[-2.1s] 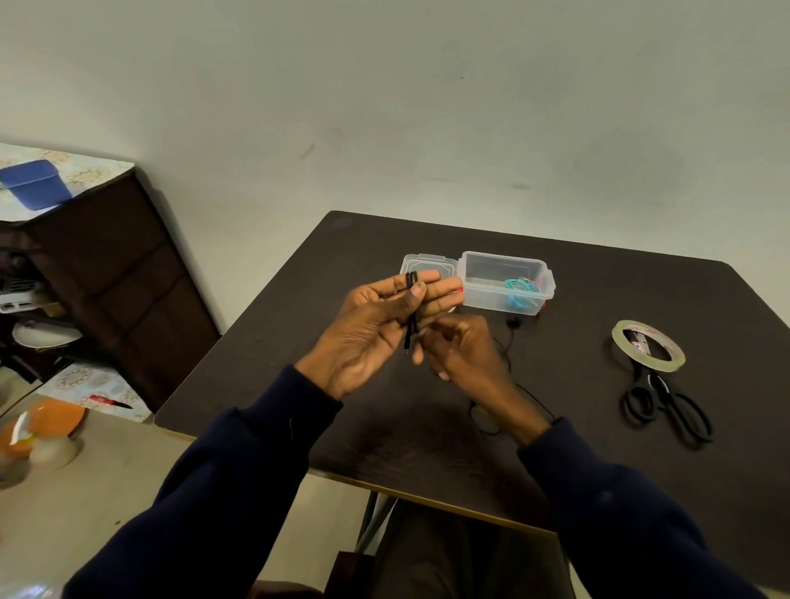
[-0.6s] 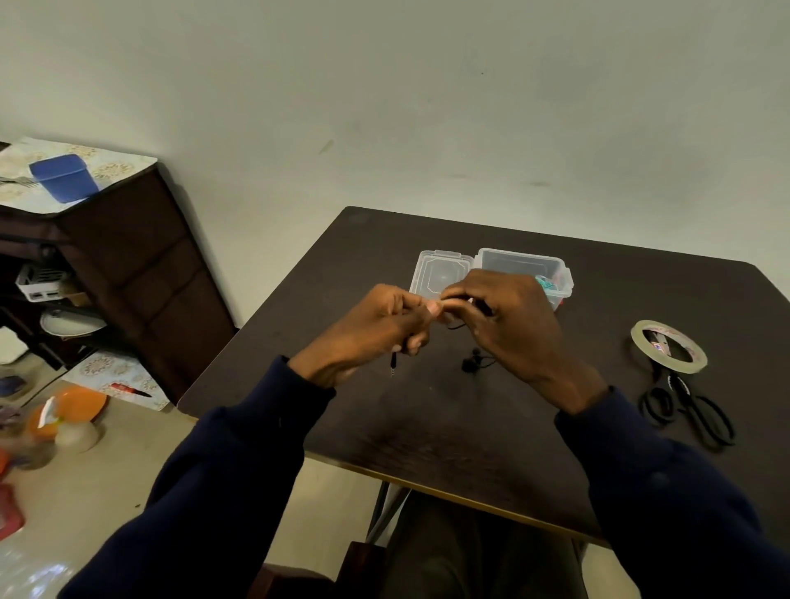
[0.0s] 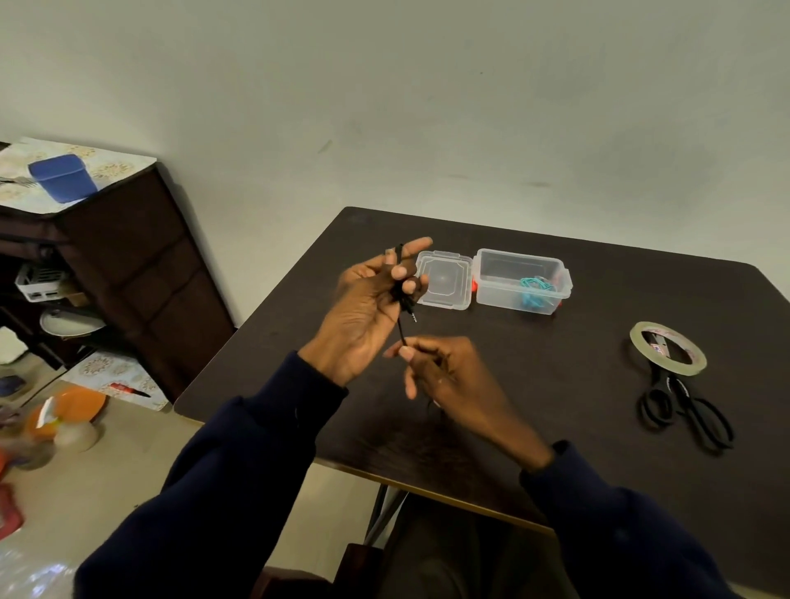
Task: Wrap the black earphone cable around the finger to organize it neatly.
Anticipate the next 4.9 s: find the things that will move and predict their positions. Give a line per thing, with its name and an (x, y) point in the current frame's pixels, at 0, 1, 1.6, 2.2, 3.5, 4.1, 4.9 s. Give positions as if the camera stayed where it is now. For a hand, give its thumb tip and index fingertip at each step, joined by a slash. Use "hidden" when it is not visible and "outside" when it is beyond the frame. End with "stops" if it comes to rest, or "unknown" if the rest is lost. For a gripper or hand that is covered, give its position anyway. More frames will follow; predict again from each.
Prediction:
black earphone cable: (402, 296) (428, 319) (395, 296) (439, 314) (408, 295) (398, 304) (432, 315)
left hand: (404, 261)/(427, 250) (431, 298)/(446, 320) (382, 250)/(404, 254) (427, 297)/(443, 339) (404, 257)/(423, 258) (394, 269)/(417, 275) (426, 278)/(445, 284)
right hand: (408, 345)/(390, 356) (451, 295)/(436, 302) (403, 356)/(391, 355) (430, 321)/(431, 303) (415, 380)/(402, 381) (450, 374)/(439, 347) (449, 325)/(439, 343)

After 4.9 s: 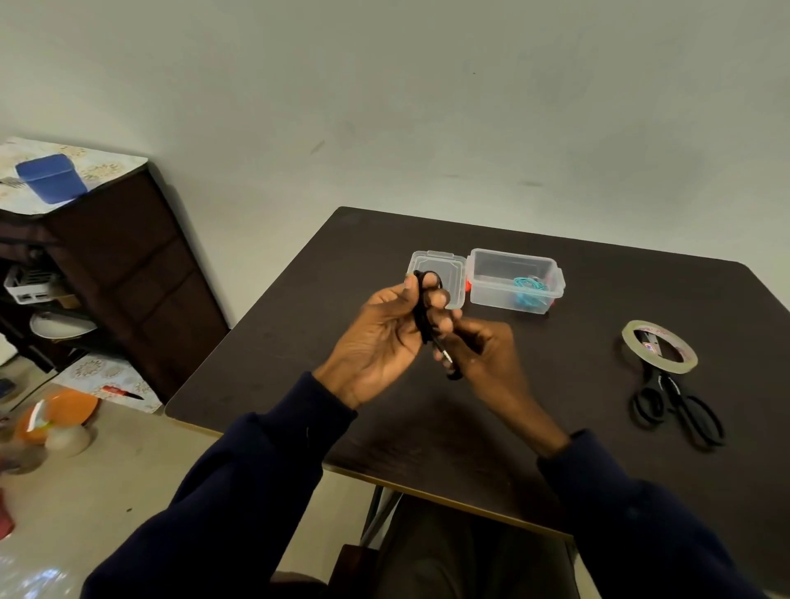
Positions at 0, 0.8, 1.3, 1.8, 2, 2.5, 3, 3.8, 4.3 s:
black earphone cable: (425, 316) (404, 291) (415, 286) (403, 277) (402, 276) (414, 296) (431, 311) (433, 316) (433, 318)
left hand: (418, 279)/(437, 285) (418, 283)/(429, 259) (428, 293)/(442, 271) (419, 278)/(429, 253) (419, 276)/(430, 250) (415, 268)/(441, 271) (427, 277)/(466, 292) (450, 351)/(467, 294) (449, 350)/(463, 299)
right hand: (441, 326)/(432, 344) (431, 363)/(425, 339) (430, 358)/(432, 332) (434, 355)/(422, 331) (435, 358)/(423, 334) (445, 341)/(431, 329) (432, 325)/(437, 312) (454, 328)/(447, 318) (448, 328)/(448, 313)

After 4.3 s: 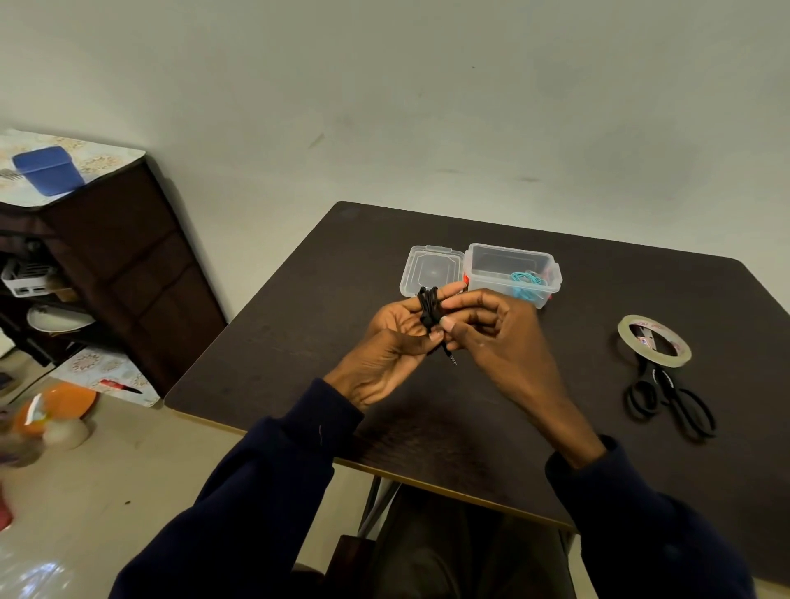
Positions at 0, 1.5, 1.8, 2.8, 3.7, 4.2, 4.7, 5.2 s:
black earphone cable: (431, 310) (436, 326) (435, 323) (443, 316) (455, 289) (461, 285) (466, 281) (468, 301)
left hand: (446, 341)/(461, 291) (444, 299)/(454, 298) (443, 304)/(451, 285) (443, 286)/(451, 287) (448, 285)/(444, 293) (463, 265)/(465, 292) (472, 257)/(471, 291) (485, 274)/(485, 302)
right hand: (446, 320)/(446, 305) (448, 332)/(445, 307) (463, 330)/(463, 308) (459, 330)/(464, 315) (458, 308)/(465, 279) (473, 283)/(460, 271) (477, 276)/(468, 304) (487, 292)/(476, 304)

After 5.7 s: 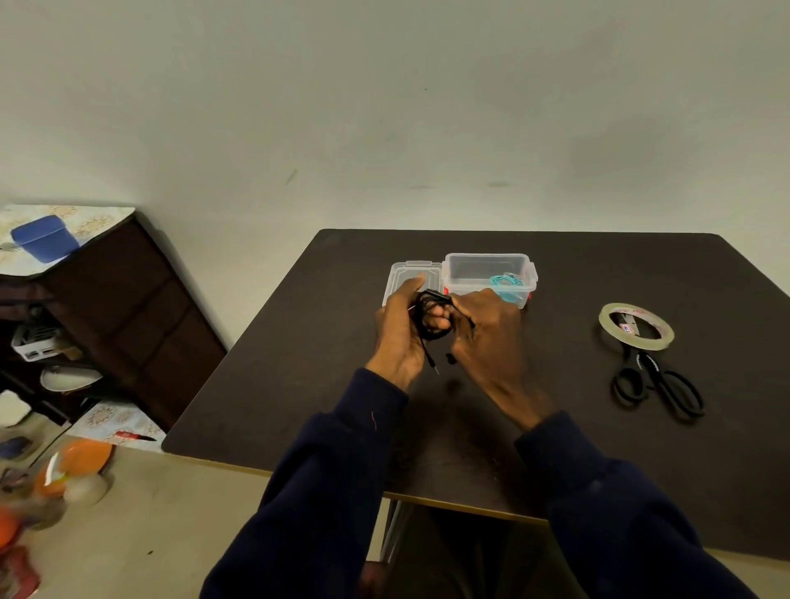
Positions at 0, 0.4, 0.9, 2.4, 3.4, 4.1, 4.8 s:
black earphone cable: (431, 315) (438, 301) (430, 318) (404, 298) (422, 298) (427, 303) (413, 286)
left hand: (429, 282)/(439, 300) (414, 280)/(444, 291) (432, 295)/(430, 311) (406, 280)/(405, 291) (415, 282)/(418, 296) (421, 285)/(424, 303) (405, 260)/(409, 277)
right hand: (459, 306)/(449, 307) (455, 284)/(445, 301) (442, 302)/(429, 299) (425, 308)/(427, 284) (421, 305)/(456, 289) (434, 322)/(425, 292) (450, 325)/(439, 312)

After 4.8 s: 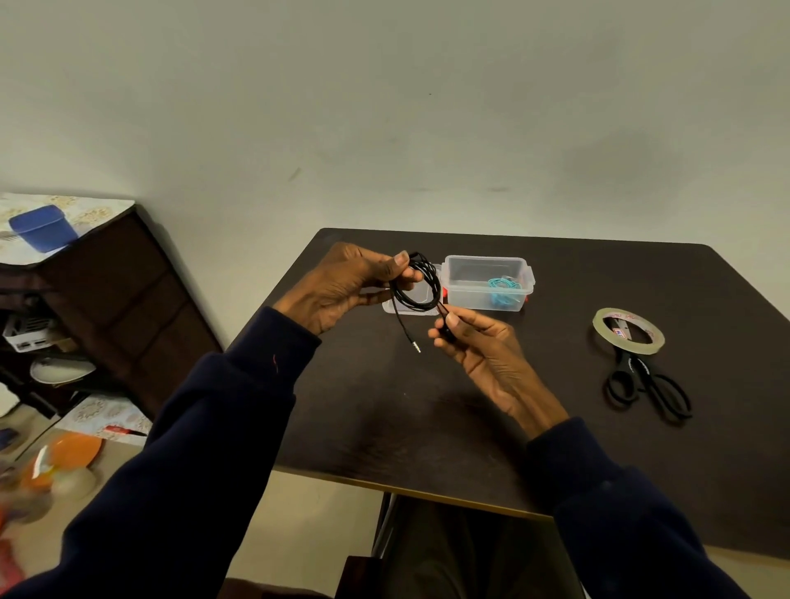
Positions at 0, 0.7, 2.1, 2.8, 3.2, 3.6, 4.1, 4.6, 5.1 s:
black earphone cable: (416, 284) (414, 274) (431, 290) (439, 288) (442, 293) (447, 300) (432, 285) (427, 279) (421, 273)
left hand: (409, 259)/(412, 276) (404, 247)/(412, 267) (432, 274)/(434, 285) (435, 263)/(438, 278) (437, 271)/(439, 285) (442, 280)/(445, 287) (428, 256)/(429, 276) (422, 248)/(423, 271) (422, 243)/(423, 264)
right hand: (451, 323)/(439, 311) (458, 312)/(433, 305) (440, 303)/(440, 277) (451, 311)/(443, 277) (450, 320)/(439, 292) (445, 305)/(441, 299) (446, 315)/(431, 301) (445, 316)/(440, 298) (431, 321)/(420, 299)

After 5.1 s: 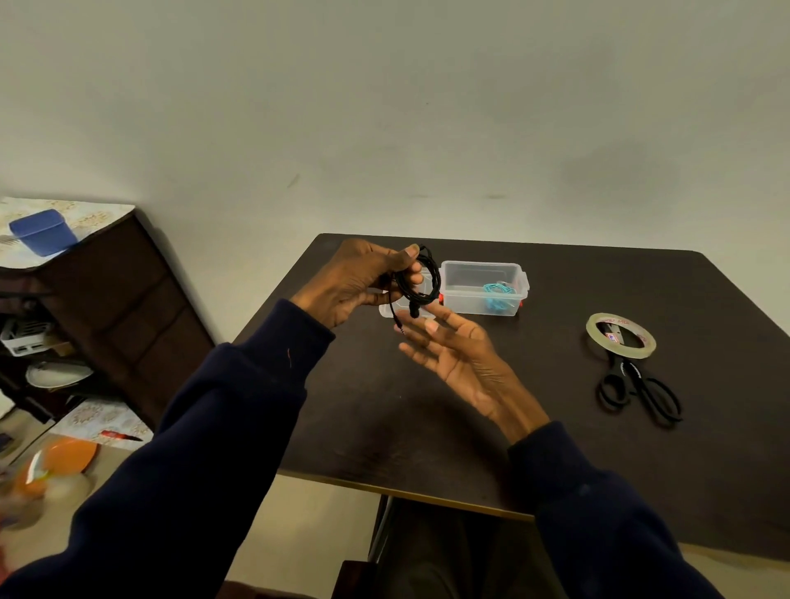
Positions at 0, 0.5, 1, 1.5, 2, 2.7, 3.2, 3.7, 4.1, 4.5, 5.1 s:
black earphone cable: (417, 278) (410, 276) (415, 287) (425, 291) (426, 302) (439, 280) (445, 283) (417, 271) (422, 274) (434, 288) (428, 285)
left hand: (418, 248)/(420, 268) (406, 251)/(408, 268) (415, 258)/(415, 276) (423, 268)/(427, 279) (426, 277)/(430, 288) (428, 256)/(433, 273) (431, 261)/(435, 280) (411, 249)/(414, 264) (419, 256)/(419, 263) (434, 270)/(435, 275) (427, 263)/(429, 276)
right hand: (426, 324)/(416, 303) (420, 333)/(413, 329) (439, 292)/(443, 286) (420, 285)/(447, 258) (425, 304)/(420, 289) (445, 314)/(434, 291) (454, 308)/(439, 291) (419, 318)/(416, 311) (435, 306)/(438, 294) (438, 288)/(451, 275) (435, 300)/(441, 285)

